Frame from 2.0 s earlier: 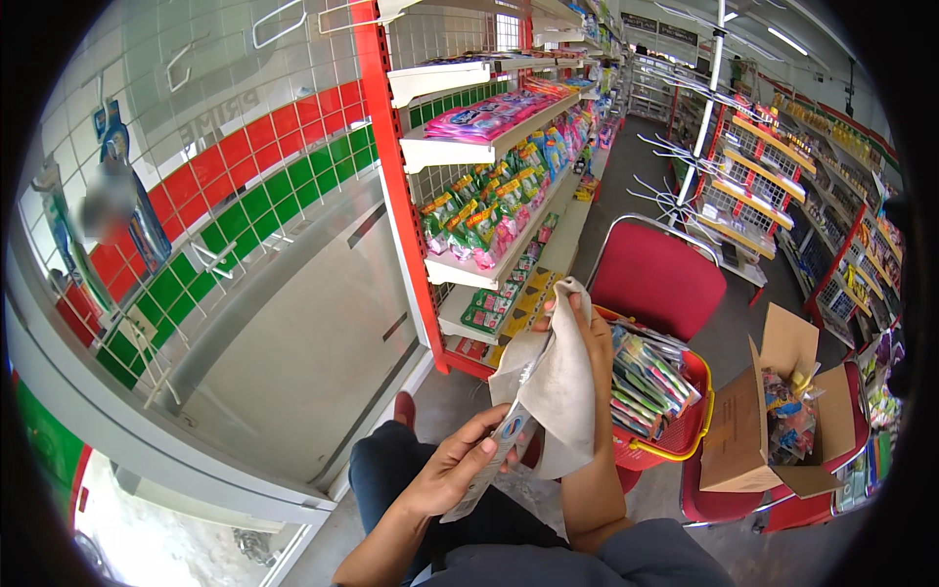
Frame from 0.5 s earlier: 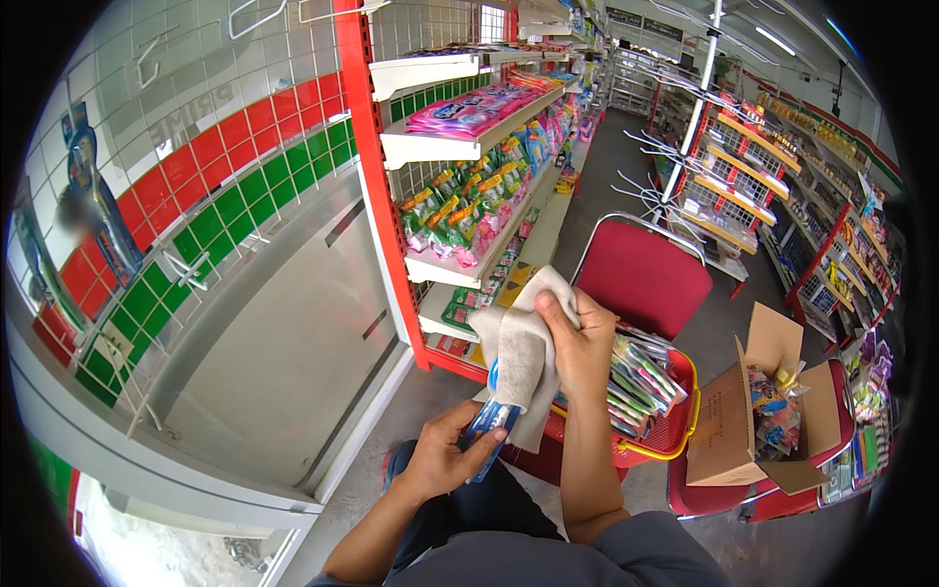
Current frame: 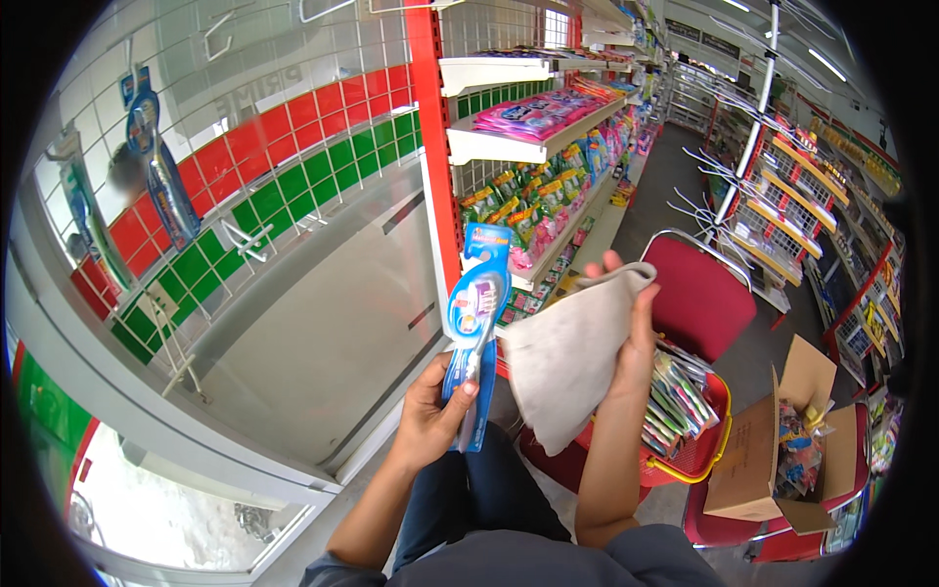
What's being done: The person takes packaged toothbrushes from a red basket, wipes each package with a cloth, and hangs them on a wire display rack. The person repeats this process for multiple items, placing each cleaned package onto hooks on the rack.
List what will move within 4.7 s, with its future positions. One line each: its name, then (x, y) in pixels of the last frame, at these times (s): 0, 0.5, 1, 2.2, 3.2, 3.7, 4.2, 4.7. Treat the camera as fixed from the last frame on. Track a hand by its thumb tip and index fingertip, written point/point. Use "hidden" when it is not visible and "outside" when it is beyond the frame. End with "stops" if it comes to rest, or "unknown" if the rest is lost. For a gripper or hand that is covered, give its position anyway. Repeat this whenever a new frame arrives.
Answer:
off-white cleaning cloth: (568, 352) (420, 436) (367, 434) (431, 372) (456, 383) (452, 378) (456, 402) (443, 389)
blue toothbrush pack with purple bristles: (475, 338) (357, 268) (237, 245) (383, 333) (402, 348) (392, 339) (374, 336) (382, 336)
left hand: (476, 382)/(477, 368) (372, 324)/(374, 297) (248, 287)/(253, 260) (387, 388)/(377, 360) (401, 406)/(403, 380) (395, 396)/(396, 367) (384, 398)/(382, 373) (391, 397)/(393, 372)
right hand: (655, 288)/(596, 261) (422, 381)/(415, 335) (327, 363)/(319, 354) (391, 295)/(385, 277) (437, 302)/(421, 297) (430, 302)/(434, 273) (443, 304)/(433, 287) (430, 306)/(413, 282)

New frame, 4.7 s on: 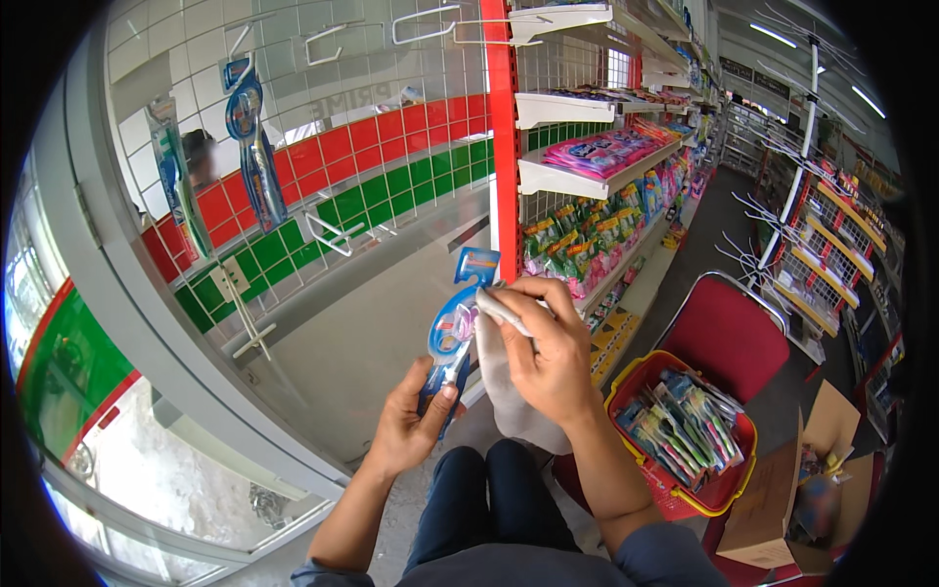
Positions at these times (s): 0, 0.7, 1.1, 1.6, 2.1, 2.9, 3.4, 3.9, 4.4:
off-white cleaning cloth: (509, 382) (526, 381) (531, 400) (527, 395) (482, 435) (428, 400) (387, 320) (384, 317) (376, 318)
blue toothbrush pack with purple bristles: (455, 335) (473, 347) (476, 348) (473, 350) (466, 325) (359, 204) (294, 130) (287, 140) (279, 149)
left hand: (456, 389)/(459, 368) (461, 395)/(457, 367) (462, 389)/(459, 358) (458, 387)/(452, 356) (451, 375)/(444, 342) (284, 200)/(282, 184) (248, 51)/(255, 61) (255, 51)/(253, 63) (249, 60)/(245, 68)
right hand: (507, 309)/(496, 286) (520, 304)/(519, 286) (531, 303)/(531, 286) (520, 314)/(511, 294) (458, 377)/(448, 354) (373, 294)/(370, 273) (315, 198)/(316, 188) (307, 209)/(305, 190) (295, 214)/(295, 198)

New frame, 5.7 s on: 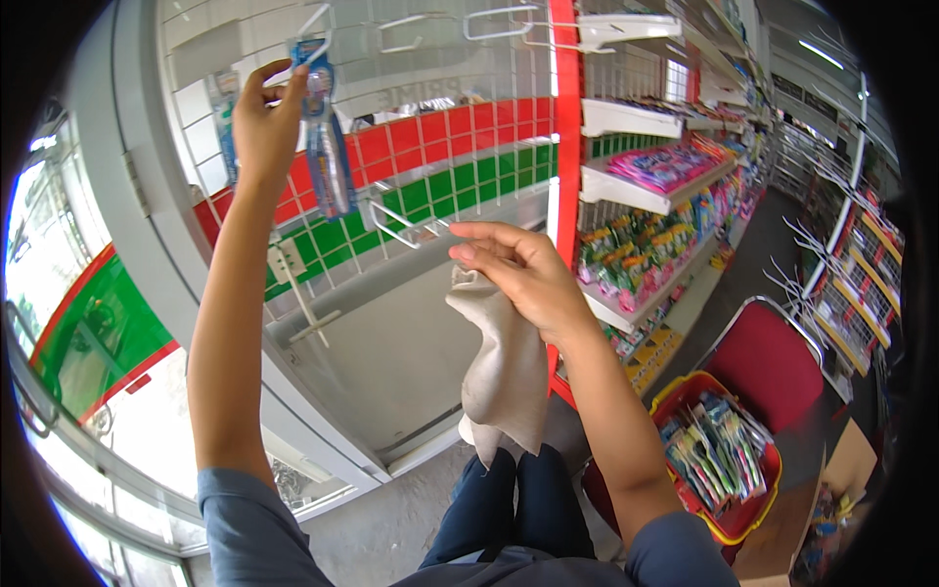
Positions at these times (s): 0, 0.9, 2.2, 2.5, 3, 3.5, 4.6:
off-white cleaning cloth: (502, 364) (734, 527) (740, 516) (708, 511) (626, 497) (572, 462) (545, 435)
blue toothbrush pack with white bristles: hidden hidden (766, 424) (687, 441) (558, 388) (542, 367) (513, 372)
left hand: (307, 71)/(292, 67) (647, 443)/(653, 442) (648, 464)/(652, 464) (671, 459)/(684, 442) (542, 395)/(564, 371) (532, 405)/(557, 393) (495, 403)/(519, 380)
right hand: (465, 254)/(454, 230) (774, 468)/(778, 455) (785, 472)/(786, 470) (734, 490)/(740, 486) (637, 466)/(645, 458) (553, 393)/(569, 357) (531, 418)/(547, 389)

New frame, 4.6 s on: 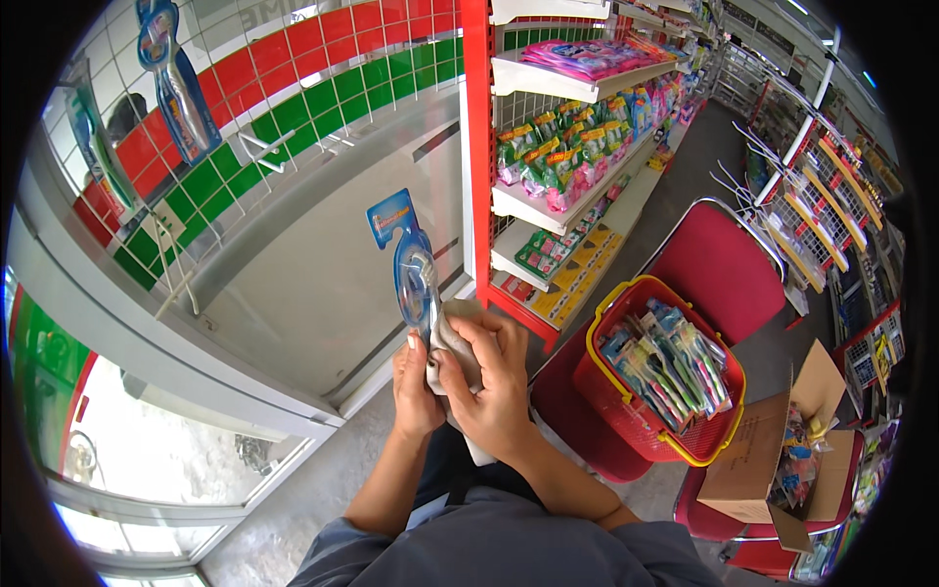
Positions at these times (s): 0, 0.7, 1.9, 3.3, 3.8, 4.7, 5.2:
off-white cleaning cloth: (462, 374) (442, 434) (450, 433) (452, 407) (499, 383) (500, 390) (521, 377)
blue toothbrush pack with white bristles: (420, 298) (378, 277) (387, 280) (418, 296) (450, 338) (461, 346) (465, 340)
left hand: (402, 339)/(430, 305) (352, 307)/(399, 280) (369, 306)/(408, 285) (409, 333)/(441, 316) (426, 352)/(464, 349) (438, 361)/(471, 360) (442, 364)/(464, 344)
right hand: (443, 354)/(456, 317) (449, 392)/(443, 378) (440, 373)/(429, 347) (434, 338)/(421, 314) (486, 294)/(465, 277) (499, 313)/(473, 297) (513, 292)/(500, 272)

